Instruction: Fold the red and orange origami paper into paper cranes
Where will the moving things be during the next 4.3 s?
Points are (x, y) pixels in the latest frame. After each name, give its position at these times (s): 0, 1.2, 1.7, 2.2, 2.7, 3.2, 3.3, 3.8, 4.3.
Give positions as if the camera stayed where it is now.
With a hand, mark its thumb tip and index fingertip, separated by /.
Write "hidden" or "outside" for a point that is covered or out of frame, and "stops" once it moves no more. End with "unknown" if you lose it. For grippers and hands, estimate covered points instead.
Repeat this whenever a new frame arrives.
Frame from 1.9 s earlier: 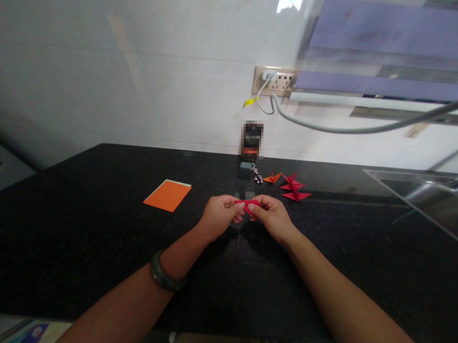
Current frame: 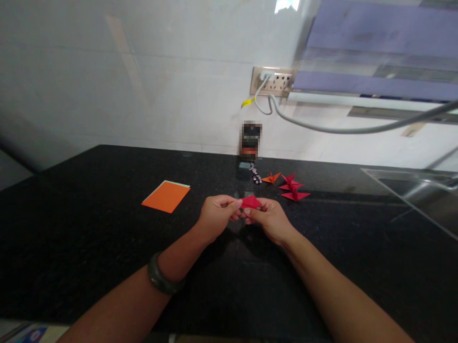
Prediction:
partly folded red origami paper: (250, 203) (249, 202) (243, 208) (244, 207) (246, 212) (245, 214) (245, 211) (244, 214) (245, 208)
right hand: (243, 210)/(241, 208) (246, 203)/(246, 205) (245, 205)/(244, 206) (245, 207)/(246, 203) (250, 207)/(249, 205) (251, 209)/(244, 211) (250, 207)/(245, 204) (246, 207)/(246, 210) (248, 202)/(248, 207)

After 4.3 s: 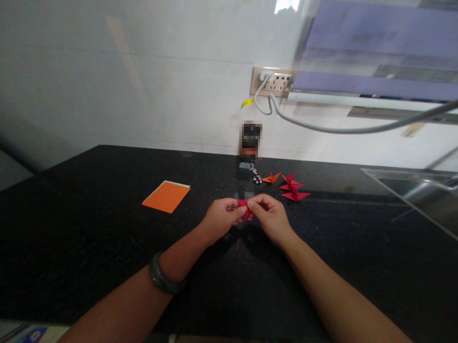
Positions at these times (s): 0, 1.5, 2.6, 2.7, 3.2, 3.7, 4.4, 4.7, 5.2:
left hand: (248, 209)/(246, 214) (246, 207)/(242, 211) (247, 204)/(245, 202) (246, 204)/(243, 201) (244, 206)/(240, 202) (245, 206)/(243, 201) (247, 207)/(243, 207) (246, 207)/(244, 210) (252, 213)/(248, 205)
right hand: (247, 202)/(248, 207) (245, 206)/(239, 201) (245, 202)/(248, 208) (244, 204)/(246, 206) (245, 205)/(248, 203) (248, 207)/(249, 206) (244, 206)/(245, 207) (245, 207)/(248, 211) (252, 198)/(251, 202)

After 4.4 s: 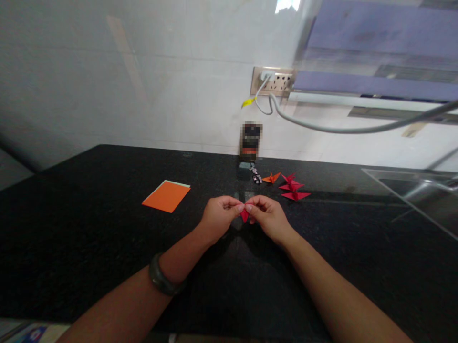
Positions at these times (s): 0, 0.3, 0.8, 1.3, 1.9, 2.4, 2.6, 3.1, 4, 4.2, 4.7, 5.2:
partly folded red origami paper: (245, 212) (245, 215) (247, 203) (244, 205) (237, 210) (242, 200) (241, 201) (244, 201) (242, 201) (243, 202) (244, 203) (240, 201)
left hand: (247, 207)/(244, 207) (247, 208)/(244, 210) (253, 213)/(248, 205) (238, 197)/(236, 201) (239, 197)/(242, 200) (246, 207)/(244, 190) (241, 197)/(246, 197) (240, 199)/(247, 199) (239, 197)/(247, 198) (241, 197)/(249, 199) (251, 213)/(250, 197) (240, 202)/(247, 197)
right hand: (245, 206)/(246, 207) (246, 207)/(248, 211) (252, 198)/(251, 202) (251, 203)/(249, 193) (244, 208)/(243, 208) (249, 201)/(249, 207) (250, 201)/(249, 206) (254, 202)/(249, 195) (251, 204)/(245, 200) (250, 205)/(248, 203) (253, 202)/(252, 207) (246, 209)/(243, 207)

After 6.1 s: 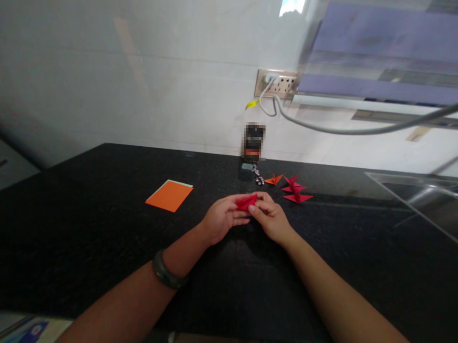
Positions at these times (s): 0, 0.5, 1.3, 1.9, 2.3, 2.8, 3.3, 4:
partly folded red origami paper: (246, 203) (238, 207) (239, 204) (251, 207) (252, 210) (253, 211) (249, 214) (246, 206)
left hand: (242, 205)/(251, 197) (240, 201)/(245, 197) (242, 194)/(244, 196) (243, 196)/(250, 199) (248, 201)/(255, 205) (251, 202)/(258, 209) (250, 206)/(250, 213) (246, 204)/(249, 204)
right hand: (249, 207)/(243, 209) (240, 222)/(232, 211) (246, 209)/(246, 219) (252, 204)/(251, 210) (250, 206)/(252, 212) (251, 210)/(251, 212) (252, 205)/(253, 214) (244, 210)/(245, 203)

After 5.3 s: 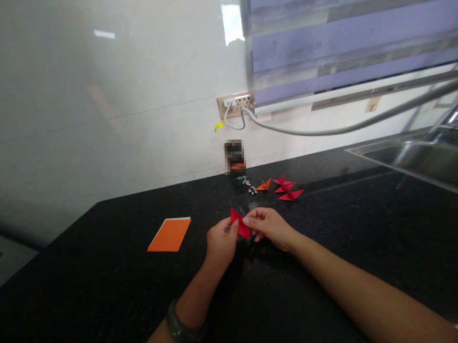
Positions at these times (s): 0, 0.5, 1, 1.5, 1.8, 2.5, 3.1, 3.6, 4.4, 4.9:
partly folded red origami paper: (240, 225) (242, 226) (241, 226) (242, 228) (246, 233) (239, 233) (241, 217) (243, 221) (244, 227) (242, 227)
left hand: (239, 221)/(242, 220) (242, 225)/(245, 228) (241, 223)/(243, 222) (241, 224)/(246, 226) (245, 226)/(248, 230) (238, 221)/(240, 226) (241, 222)/(237, 225) (252, 229)/(247, 218) (250, 224)/(248, 220) (238, 215)/(248, 223)

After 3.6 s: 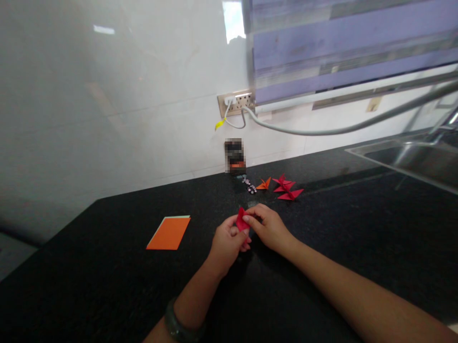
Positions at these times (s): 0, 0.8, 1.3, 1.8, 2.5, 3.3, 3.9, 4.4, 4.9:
partly folded red origami paper: (242, 220) (244, 226) (241, 226) (243, 229) (246, 232) (247, 233) (244, 222) (247, 224) (245, 226)
left hand: (251, 228)/(246, 217) (249, 223)/(247, 219) (237, 214)/(248, 222) (242, 218)/(249, 224) (247, 224)/(248, 227) (254, 232)/(249, 221) (248, 225)/(249, 231) (253, 228)/(253, 233) (249, 224)/(250, 233)
right hand: (245, 217)/(243, 219) (248, 216)/(244, 222) (247, 217)/(237, 219) (245, 217)/(237, 220) (247, 216)/(244, 224) (245, 216)/(248, 228) (243, 221)/(243, 221) (246, 212)/(248, 225) (246, 209)/(249, 226)

